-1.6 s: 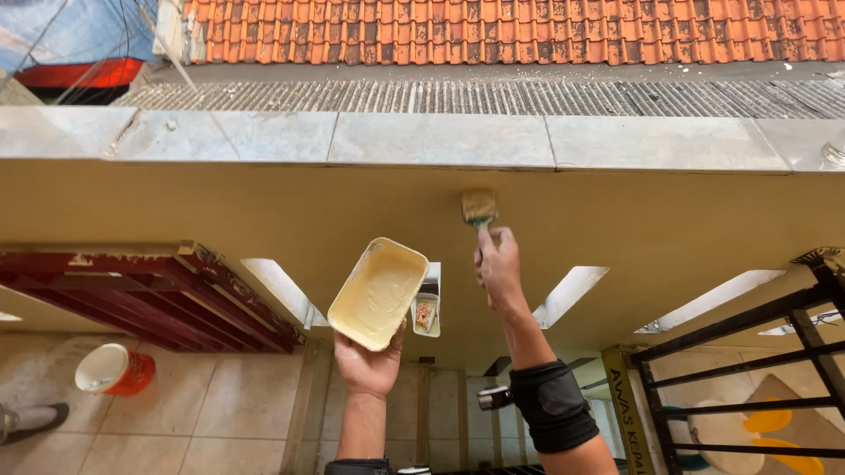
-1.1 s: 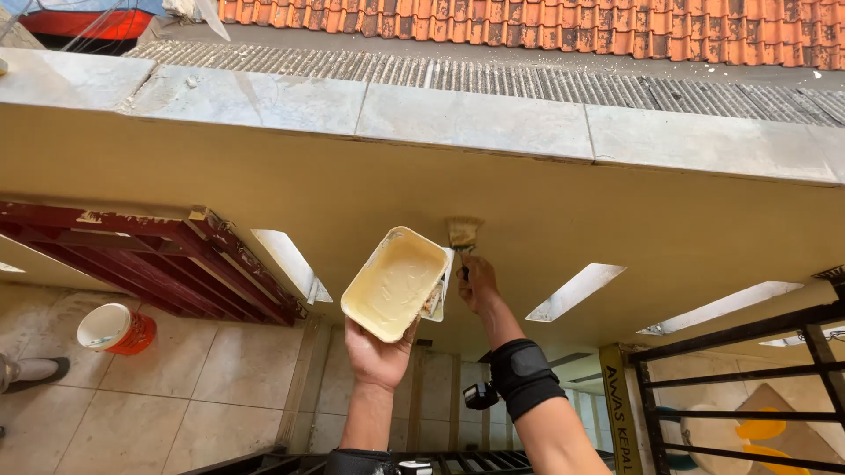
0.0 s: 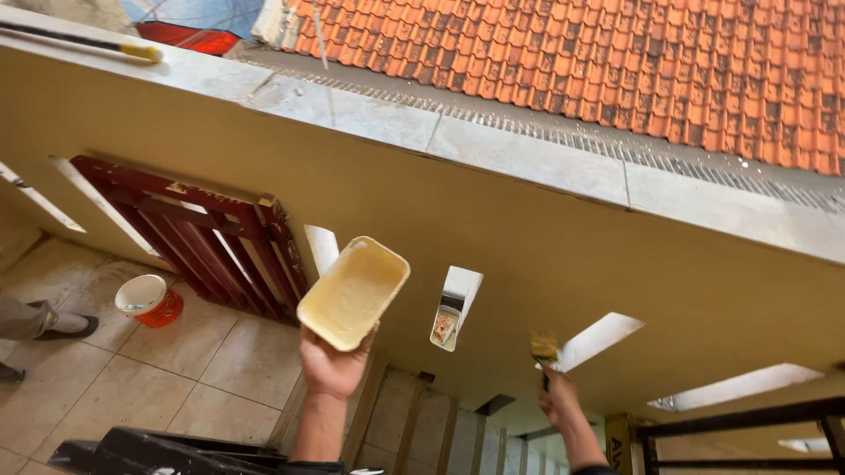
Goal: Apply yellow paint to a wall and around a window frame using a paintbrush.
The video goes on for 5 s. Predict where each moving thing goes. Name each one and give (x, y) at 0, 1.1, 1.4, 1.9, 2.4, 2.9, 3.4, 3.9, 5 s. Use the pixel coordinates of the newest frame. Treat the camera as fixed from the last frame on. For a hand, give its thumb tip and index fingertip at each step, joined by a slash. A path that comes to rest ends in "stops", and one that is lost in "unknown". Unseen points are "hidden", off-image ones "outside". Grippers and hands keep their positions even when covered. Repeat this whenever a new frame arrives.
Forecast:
small plastic tray of yellow paint: (354, 293) outside outside outside outside outside (9, 187) (51, 190) (98, 227)
green-handled paintbrush: (544, 362) outside outside outside outside (22, 252) (109, 261) (251, 203) (283, 165)
left hand: (309, 312)/(338, 290) outside outside outside outside outside outside outside/(37, 180) (33, 231)/(79, 219)
right hand: (546, 363)/(544, 376) outside outside outside outside (31, 271)/(35, 250) (110, 268)/(120, 273) (246, 217)/(251, 217) (279, 176)/(278, 184)

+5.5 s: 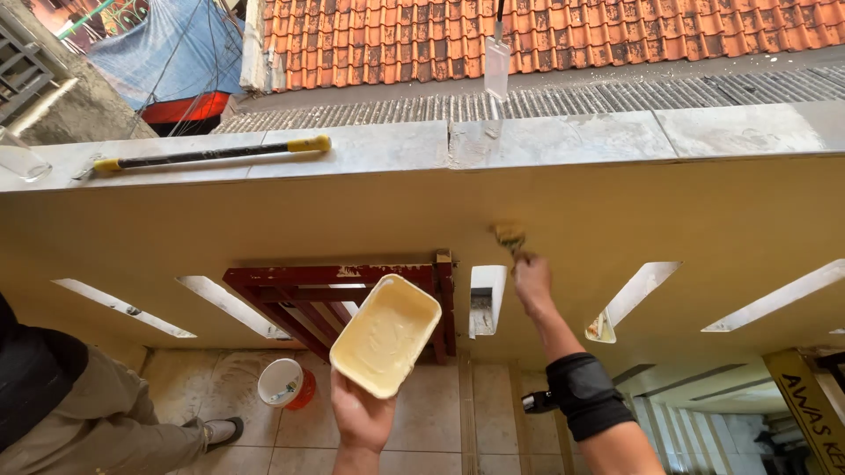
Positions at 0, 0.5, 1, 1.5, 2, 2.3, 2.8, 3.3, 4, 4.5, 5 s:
small plastic tray of yellow paint: (385, 335) (414, 301) (401, 312) (375, 323) (352, 308) (362, 311) (376, 304) (395, 292) (413, 299) (394, 303) (382, 323)
green-handled paintbrush: (514, 245) (532, 271) (512, 225) (484, 205) (487, 248) (510, 211) (527, 231) (517, 275) (544, 250) (574, 208) (549, 305)
left hand: (338, 359)/(362, 332) (363, 322)/(388, 301) (350, 332)/(377, 308) (329, 343)/(356, 318) (309, 332)/(336, 304) (318, 335)/(345, 308) (332, 322)/(360, 298) (356, 305)/(383, 288) (372, 311)/(400, 295) (354, 314)/(383, 297) (336, 347)/(363, 322)
right hand: (518, 256)/(513, 267) (540, 271)/(538, 286) (517, 239)/(512, 244) (486, 219)/(478, 227) (491, 254)/(490, 265) (512, 228)/(503, 240) (532, 240)/(527, 261) (522, 277)/(522, 294) (550, 257)/(548, 276) (580, 219)/(575, 244) (553, 315)/(554, 321)

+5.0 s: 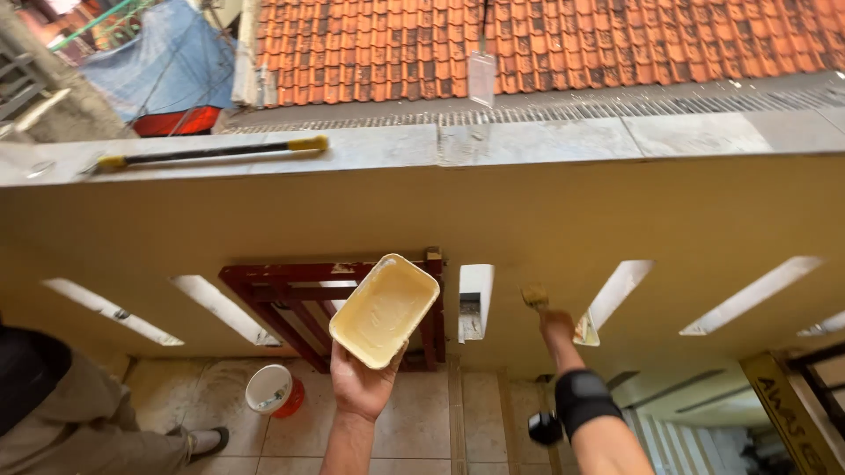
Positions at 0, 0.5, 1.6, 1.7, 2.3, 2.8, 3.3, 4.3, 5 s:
small plastic tray of yellow paint: (384, 310) (325, 375) (150, 425) (125, 439) outside outside outside outside outside
green-handled paintbrush: (539, 305) (491, 324) (170, 425) (137, 439) outside outside outside outside outside
left hand: (340, 333)/(365, 310) (272, 397)/(306, 369) (81, 452)/(131, 417) outside/(102, 436) outside outside outside outside outside
right hand: (543, 313)/(543, 320) (506, 335)/(499, 330) (184, 441)/(186, 414) (153, 453)/(153, 426) outside (46, 471)/outside (32, 462)/(21, 459) outside outside

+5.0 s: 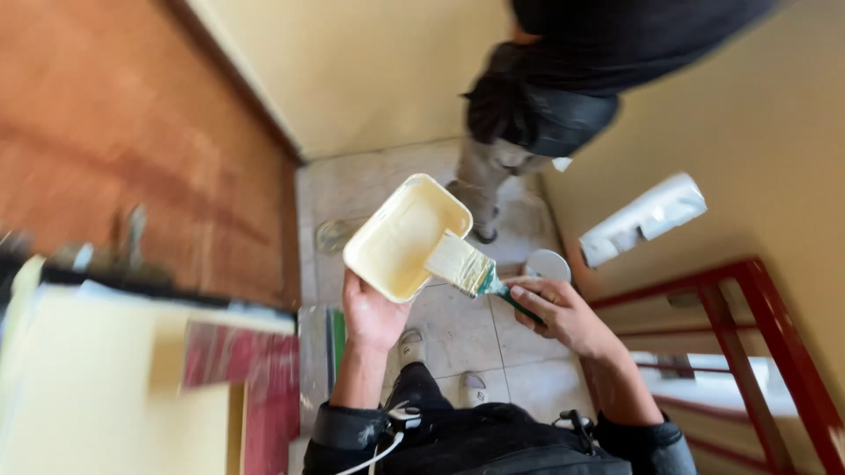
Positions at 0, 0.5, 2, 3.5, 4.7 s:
small plastic tray of yellow paint: (407, 237) outside outside outside outside
green-handled paintbrush: (486, 280) (359, 398) outside outside outside
left hand: (352, 259)/(384, 235) outside outside outside outside
right hand: (517, 292)/(502, 292) (385, 397)/(374, 391) outside outside outside

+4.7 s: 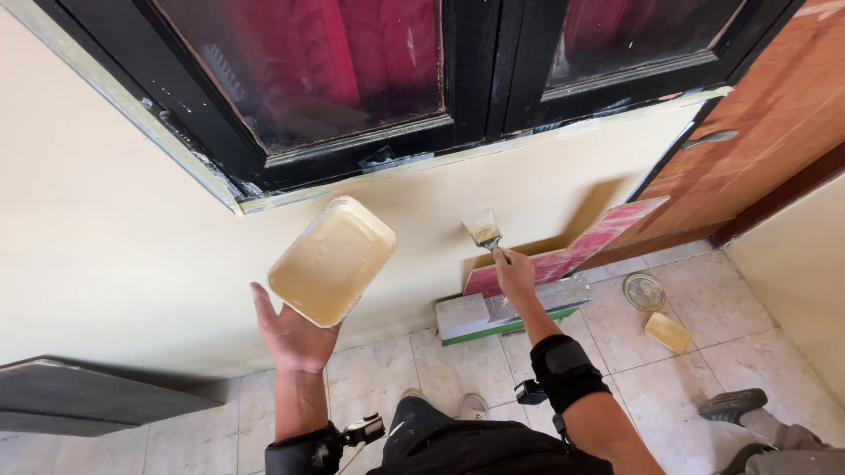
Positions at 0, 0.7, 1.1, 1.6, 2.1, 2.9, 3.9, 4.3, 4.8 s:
small plastic tray of yellow paint: (333, 261) (327, 259) (315, 261) (289, 267) (220, 300) (208, 312) (209, 277) (212, 284) (196, 312)
green-handled paintbrush: (490, 241) (467, 256) (462, 200) (453, 269) (451, 225) (388, 259) (402, 274) (370, 249) (222, 321)
left hand: (249, 288)/(303, 255) (242, 287)/(296, 254) (231, 291)/(287, 257) (206, 308)/(260, 269) (119, 345)/(185, 298) (108, 311)/(187, 295) (109, 282)/(191, 264) (121, 284)/(197, 266) (108, 313)/(177, 288)
right hand: (497, 248)/(496, 250) (473, 256)/(478, 272) (468, 217)/(466, 211) (458, 271)/(462, 284) (457, 243)/(453, 234) (394, 271)/(401, 266) (406, 278)/(415, 277) (375, 270)/(378, 265) (235, 329)/(249, 314)

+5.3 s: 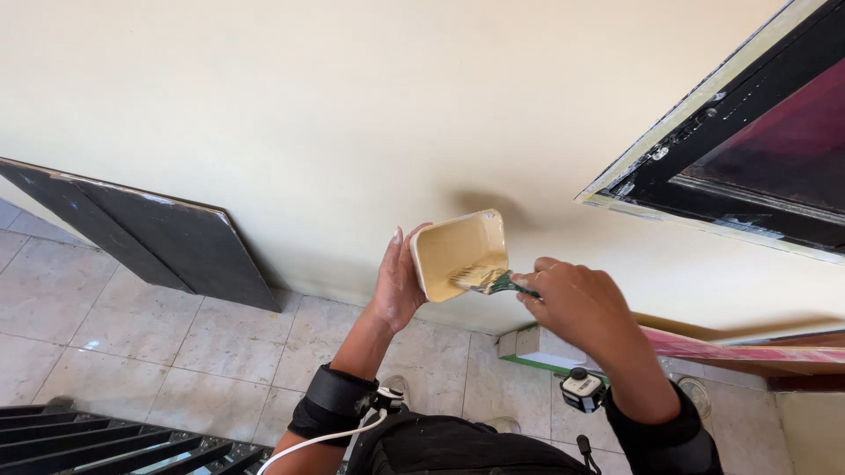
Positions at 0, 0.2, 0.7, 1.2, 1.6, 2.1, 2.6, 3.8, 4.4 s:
small plastic tray of yellow paint: (459, 255) (459, 255) (437, 237) (424, 227) (429, 233) (493, 243) (597, 214) (559, 228) (544, 233)
green-handled paintbrush: (499, 281) (494, 286) (499, 282) (525, 276) (492, 284) (732, 207) outside hidden outside
left hand: (397, 229)/(434, 225) (396, 229)/(434, 225) (362, 231)/(415, 219) (346, 229)/(399, 212) (334, 239)/(404, 224) (394, 204)/(472, 216) (495, 166)/(573, 184) (464, 183)/(541, 204) (448, 193)/(524, 209)
right hand: (520, 297)/(515, 286) (518, 302)/(517, 291) (522, 313)/(506, 279) (547, 306)/(542, 285) (519, 294)/(500, 296) (744, 268)/(751, 229) outside outside outside

